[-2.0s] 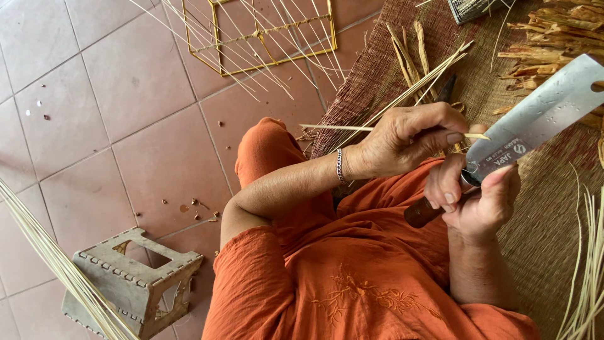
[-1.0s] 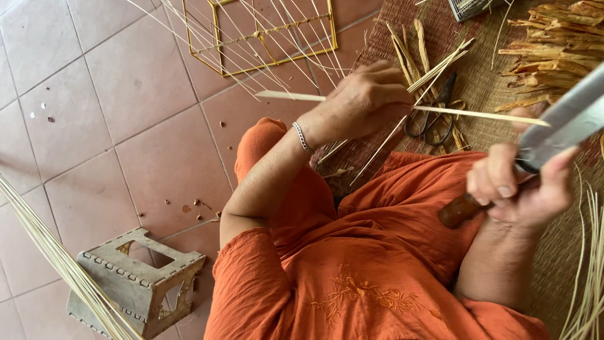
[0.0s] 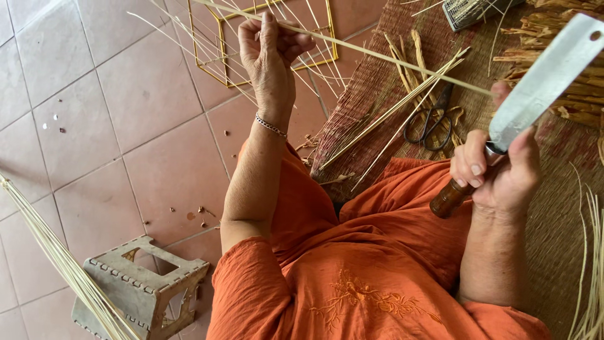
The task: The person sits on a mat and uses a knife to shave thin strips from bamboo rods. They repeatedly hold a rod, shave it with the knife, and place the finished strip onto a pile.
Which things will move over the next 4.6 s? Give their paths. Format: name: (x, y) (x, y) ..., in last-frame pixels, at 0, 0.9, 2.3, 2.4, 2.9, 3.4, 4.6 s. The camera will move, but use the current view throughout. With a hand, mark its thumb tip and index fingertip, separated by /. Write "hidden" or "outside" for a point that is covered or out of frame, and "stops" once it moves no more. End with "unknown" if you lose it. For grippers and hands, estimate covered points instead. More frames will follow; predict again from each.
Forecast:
cleaver knife with wooden handle: (517, 115) (464, 120) (455, 126) (454, 127) (480, 121) (477, 118) (464, 119)
thin pale bamboo strip: (344, 44) (348, 100) (352, 121) (353, 122) (363, 111) (372, 116) (377, 118)
left hand: (265, 18)/(269, 23) (420, 117)/(420, 107) (423, 127)/(421, 124) (424, 127)/(421, 125) (410, 121)/(408, 118) (420, 124)/(415, 123) (427, 126)/(425, 122)
right hand: (531, 129)/(491, 96) (477, 138)/(437, 107) (468, 141)/(432, 120) (465, 140)/(432, 120) (493, 137)/(440, 114) (487, 135)/(440, 119) (479, 133)/(434, 120)

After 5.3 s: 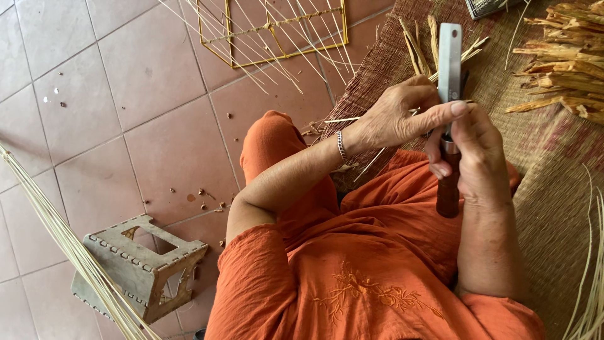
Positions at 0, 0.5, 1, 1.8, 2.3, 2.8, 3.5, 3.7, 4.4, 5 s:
cleaver knife with wooden handle: (449, 109) (456, 107) (483, 102) (509, 95) (433, 114) (431, 120) (452, 115) (455, 112) (488, 111) (486, 164)
thin pale bamboo strip: (396, 113) (399, 103) (400, 102) (417, 89) (451, 93) (448, 98) (435, 95) (433, 93) (445, 102) (465, 164)
left hand: (448, 118)/(440, 108) (424, 107)/(420, 111) (390, 93)/(388, 100) (350, 79)/(348, 85) (385, 79)/(389, 83) (435, 101)/(433, 92) (365, 75)/(373, 82) (373, 70)/(379, 72) (437, 108)/(436, 102) (421, 151)/(431, 145)
right hand: (466, 112)/(443, 118) (470, 103)/(452, 109) (500, 92)/(473, 98) (528, 88)/(491, 92) (443, 105)/(425, 104) (438, 111)/(423, 110) (466, 103)/(441, 101) (469, 100)/(442, 97) (507, 117)/(461, 93) (517, 185)/(459, 162)

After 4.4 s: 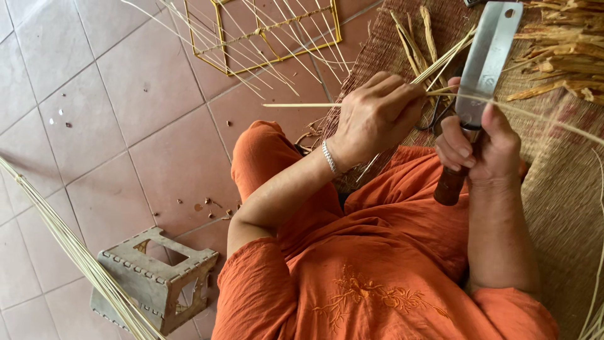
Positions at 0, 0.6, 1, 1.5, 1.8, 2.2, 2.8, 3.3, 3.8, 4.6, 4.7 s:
cleaver knife with wooden handle: (474, 99) (470, 157) (460, 165) (480, 123) (450, 122) (442, 116) (444, 96) (457, 87) (455, 99) (422, 112) (426, 111)
thin pale bamboo strip: (429, 94) (449, 160) (441, 165) (424, 141) (411, 140) (398, 136) (402, 122) (394, 109) (404, 101) (404, 114) (409, 110)
left hand: (422, 101)/(420, 95) (404, 149)/(412, 143) (390, 147)/(410, 139) (411, 135)/(412, 130) (403, 122)/(398, 137) (404, 112)/(390, 130) (397, 105)/(391, 122) (380, 112)/(386, 109) (390, 105)/(384, 105) (385, 117)/(390, 109) (386, 116)/(391, 108)
right hand: (494, 105)/(446, 83) (504, 177)/(443, 158) (499, 185)/(441, 166) (501, 132)/(447, 118) (470, 131)/(421, 116) (462, 112)/(423, 125) (461, 91)/(424, 87) (477, 77)/(445, 81) (475, 107)/(422, 89) (439, 103)/(400, 104) (444, 101)/(404, 103)

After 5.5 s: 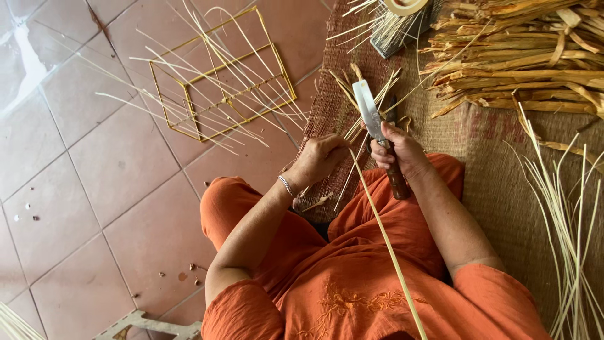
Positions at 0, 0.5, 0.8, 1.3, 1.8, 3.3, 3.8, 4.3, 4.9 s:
cleaver knife with wooden handle: (377, 134) (375, 129) (380, 132) (397, 167) (391, 151) (387, 143) (411, 161) (407, 163) (442, 123)
thin pale bamboo strip: (353, 151) (351, 125) (352, 113) (598, 122) (583, 236) (580, 317) hidden hidden hidden
thin pale bamboo strip: hidden hidden hidden hidden hidden hidden hidden (369, 137) (325, 96)
left hand: (348, 151)/(352, 147) (329, 132)/(331, 125) (328, 130)/(333, 129) (498, 157)/(527, 152) (531, 131)/(557, 132) (550, 268)/outside (379, 95)/(380, 88) (359, 146)/(359, 143) (300, 99)/(304, 101)
right hand: (385, 122)/(369, 128) (387, 123)/(362, 120) (395, 127)/(371, 118) (401, 148)/(388, 155) (385, 145)/(391, 158) (407, 134)/(396, 155) (421, 152)/(400, 167) (419, 154)/(398, 148) (454, 127)/(426, 114)

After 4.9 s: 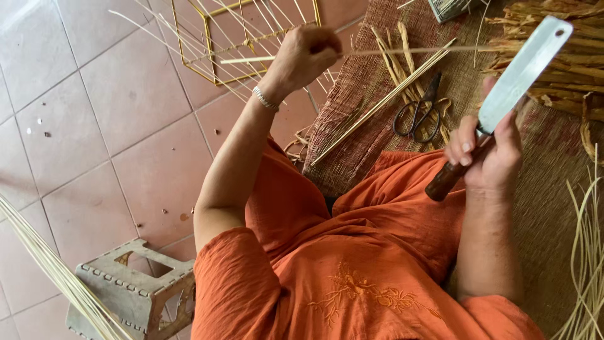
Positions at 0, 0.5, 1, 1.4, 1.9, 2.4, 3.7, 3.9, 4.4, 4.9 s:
cleaver knife with wooden handle: (498, 106) (433, 114) (437, 123) (432, 124) (444, 126) (440, 132) (437, 125) (432, 123) (458, 119) (424, 121)
thin pale bamboo strip: (363, 53) (333, 94) (332, 94) (331, 95) (340, 107) (340, 106) (371, 116) (376, 122) (395, 113) (414, 118)
left hand: (334, 52)/(338, 55) (383, 98)/(388, 85) (396, 114)/(400, 105) (401, 117)/(404, 108) (404, 122)/(411, 114) (402, 127)/(408, 121) (399, 126)/(402, 124) (402, 127)/(409, 126) (395, 119)/(399, 112) (403, 122)/(410, 117)
right hand: (513, 113)/(481, 92) (448, 121)/(419, 94) (451, 139)/(417, 107) (447, 138)/(415, 108) (455, 142)/(423, 110) (451, 153)/(419, 121) (452, 142)/(417, 112) (446, 139)/(419, 112) (472, 134)/(429, 113) (441, 133)/(417, 110)

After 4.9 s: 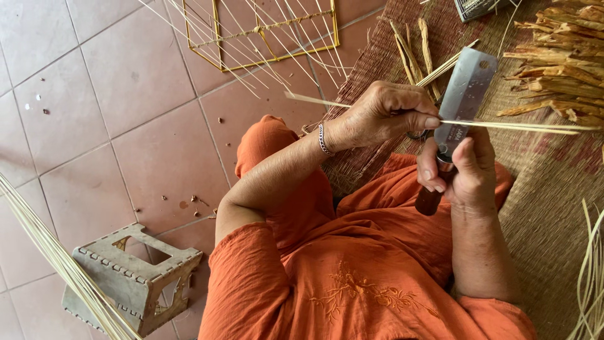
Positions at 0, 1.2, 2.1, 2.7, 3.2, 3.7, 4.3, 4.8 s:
cleaver knife with wooden handle: (453, 125) (473, 120) (443, 119) (418, 128) (392, 134) (372, 159) (390, 139) (448, 109)
thin pale bamboo strip: (442, 121) (458, 116) (527, 110) (517, 76) hidden hidden outside hidden
left hand: (430, 124)/(437, 119) (420, 113)/(426, 115) (421, 112)/(425, 111) (446, 99)/(451, 92) (415, 39)/(414, 45) unknown
right hand: (471, 139)/(447, 113) (484, 137)/(446, 107) (459, 126)/(433, 113) (428, 114)/(414, 116) (395, 121)/(385, 112) (366, 140)/(366, 130) (397, 99)/(389, 96) (465, 98)/(440, 107)

